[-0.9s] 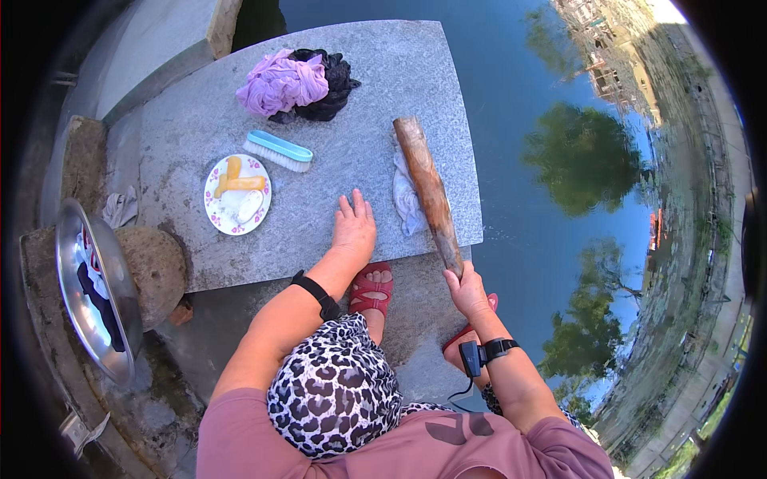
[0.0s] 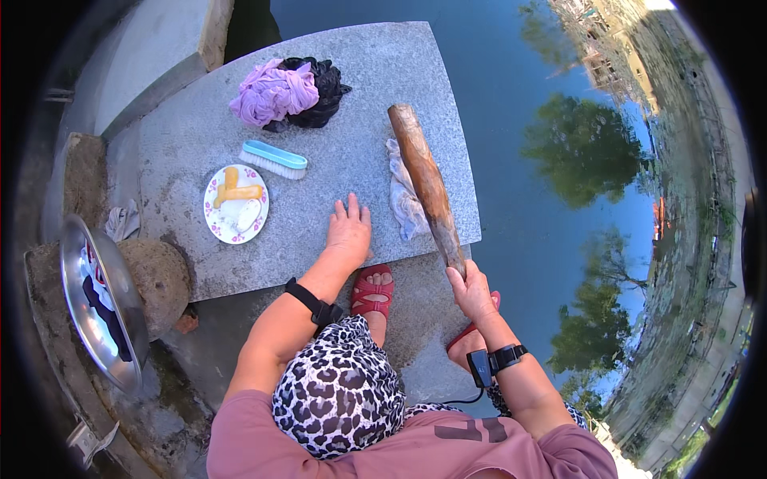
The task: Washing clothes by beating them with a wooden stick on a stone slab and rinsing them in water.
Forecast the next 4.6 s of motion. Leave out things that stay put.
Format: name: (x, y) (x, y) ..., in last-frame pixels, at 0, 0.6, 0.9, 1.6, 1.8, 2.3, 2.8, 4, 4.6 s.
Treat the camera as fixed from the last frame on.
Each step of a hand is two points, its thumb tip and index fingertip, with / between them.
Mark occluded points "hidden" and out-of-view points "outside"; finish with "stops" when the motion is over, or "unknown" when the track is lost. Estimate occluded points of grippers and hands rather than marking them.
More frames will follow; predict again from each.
wooden washing stick: (427, 186) (343, 195) (322, 192) (311, 195) stops
small white and pale blue cloth: (404, 194) (416, 183) (398, 179) (495, 209) (511, 231) (486, 228) (501, 239) (509, 268) (498, 265)
left hand: (368, 249)/(363, 205) (356, 200)/(337, 186) (324, 204)/(307, 170) (388, 213)/(409, 182) (391, 212)/(409, 179) (369, 236)/(392, 187) (377, 225)/(405, 189) unknown
right hand: (447, 269)/(458, 272) (424, 227)/(436, 208) (423, 209)/(425, 193) (512, 211)/(512, 216) (521, 245)/(523, 252) (482, 252)/(486, 247) (508, 212)/(508, 218) (522, 286)/(520, 292) (525, 294)/(527, 301)

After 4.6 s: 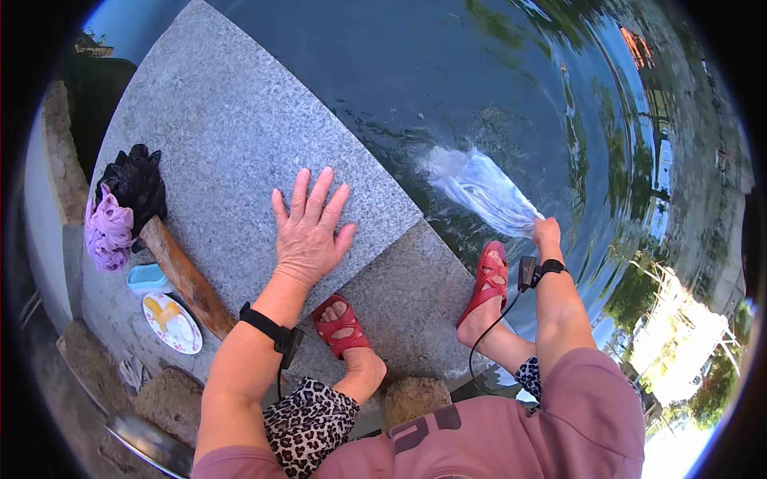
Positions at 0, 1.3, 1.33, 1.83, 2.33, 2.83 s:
small white and pale blue cloth: (484, 189) (437, 163) (436, 167) (431, 158) (304, 180) (317, 200)
right hand: (532, 213)/(537, 218) (467, 207)/(469, 188) (466, 202)/(467, 189) (467, 183)/(448, 144) (324, 183)/(325, 150) (327, 208)/(322, 196)

